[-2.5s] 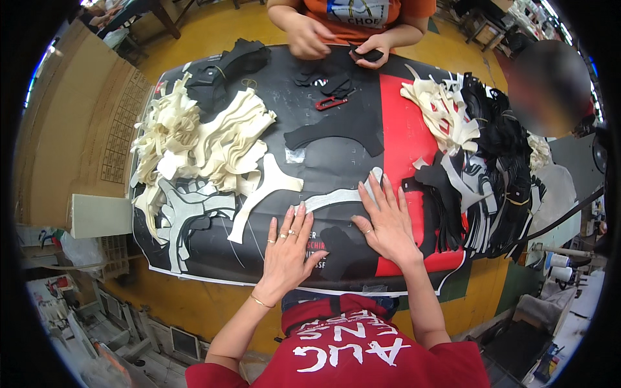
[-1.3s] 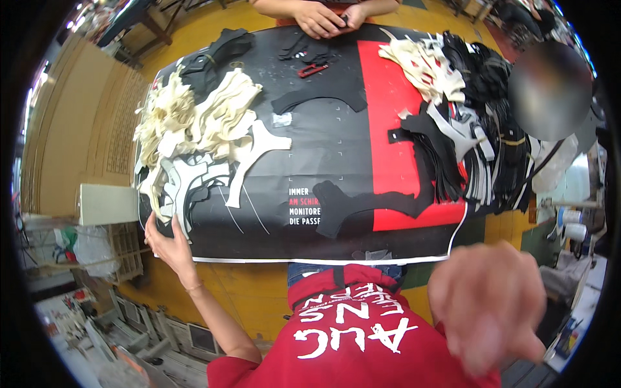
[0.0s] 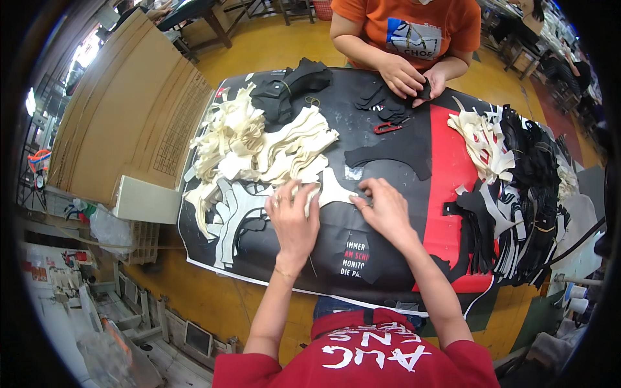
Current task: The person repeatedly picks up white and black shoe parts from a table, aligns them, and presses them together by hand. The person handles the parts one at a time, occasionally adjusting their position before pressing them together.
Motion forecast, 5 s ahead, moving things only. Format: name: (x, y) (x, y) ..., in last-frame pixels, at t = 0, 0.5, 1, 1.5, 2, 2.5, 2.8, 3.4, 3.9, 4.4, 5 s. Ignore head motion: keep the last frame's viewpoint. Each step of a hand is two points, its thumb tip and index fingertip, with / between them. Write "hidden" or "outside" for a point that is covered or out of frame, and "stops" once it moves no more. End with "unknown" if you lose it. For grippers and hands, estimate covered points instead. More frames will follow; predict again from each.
white Y-shaped shoe part: (328, 192) (341, 198) (343, 201) (341, 201) (332, 203) (170, 237) (201, 246) (343, 239) (313, 235) (266, 248) (346, 236)
black curved shoe part: (394, 150) (394, 150) (394, 150) (394, 150) (394, 150) (394, 150) (394, 150) (394, 150) (395, 149) (401, 183) (401, 202)
left hand: (319, 198)/(313, 185) (354, 218)/(351, 209) (343, 216)/(343, 211) (339, 216)/(341, 212) (310, 202)/(316, 201) (144, 258)/(144, 233) (204, 266)/(201, 250) (335, 236)/(332, 232) (303, 236)/(300, 236) (256, 247)/(256, 249) (332, 236)/(329, 231)
right hand: (357, 199)/(366, 195) (362, 206)/(362, 203) (361, 213)/(359, 207) (355, 214)/(356, 209) (354, 211)/(356, 208) (342, 205)/(344, 201) (342, 213)/(340, 201) (370, 219)/(367, 208) (406, 162)/(426, 150) (425, 199)/(436, 195) (387, 242)/(397, 229)

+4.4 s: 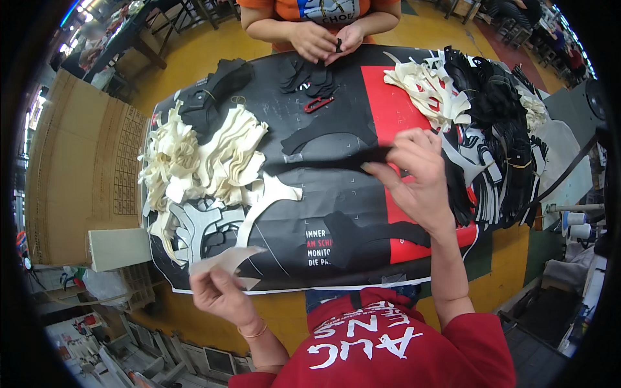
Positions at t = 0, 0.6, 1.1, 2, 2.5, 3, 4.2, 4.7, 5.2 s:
white Y-shaped shoe part: (225, 262) (299, 228) (366, 253) (367, 184) (366, 187) (365, 187) (364, 184) (350, 187) (349, 188)
black curved shoe part: (340, 158) (353, 175) (343, 175) (361, 198) hidden hidden (361, 194) (347, 195) (348, 197)
left hand: (213, 264)/(216, 266) (284, 232)/(280, 228) (347, 255)/(346, 249) (363, 175)/(357, 183) (361, 177)/(355, 183) (361, 178)/(353, 184) (359, 177)/(347, 180) (331, 197)/(319, 194) (310, 208)/(301, 204)
right hand: (370, 168)/(381, 161) (350, 221)/(356, 205) (332, 221)/(328, 192) (404, 211)/(406, 198) (384, 223)/(384, 202) (380, 224)/(386, 200) (370, 222)/(381, 186) (347, 214)/(356, 173) (352, 213)/(352, 178)

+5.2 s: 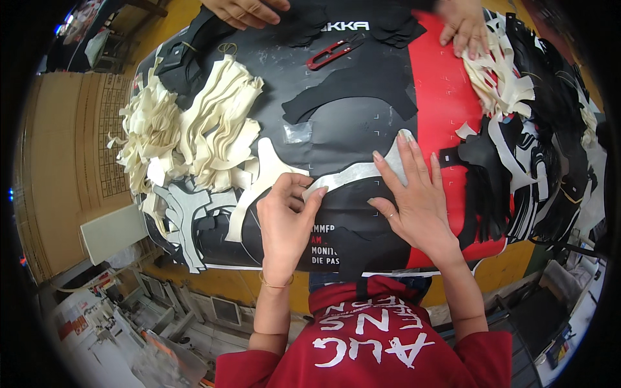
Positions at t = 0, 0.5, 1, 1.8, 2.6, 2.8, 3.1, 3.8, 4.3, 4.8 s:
white Y-shaped shoe part: (371, 169) (372, 169) (381, 168) (384, 156) (172, 204) stops
black curved shoe part: (368, 178) (371, 178) (378, 171) (388, 159) hidden hidden hidden hidden hidden hidden
left hand: (319, 191)/(308, 184) (324, 190)/(308, 182) (312, 197)/(301, 192) (368, 163)/(351, 148) (178, 231)/(164, 226) (209, 218)/(198, 212) (308, 175)/(299, 171) (304, 181)/(304, 176) stops
right hand: (370, 200)/(375, 155) (369, 199)/(381, 150) (334, 223)/(332, 175) (421, 199)/(425, 176) (401, 219)/(405, 204) (360, 205)/(363, 194) (341, 200)/(344, 187) (324, 183)/(327, 175) stops

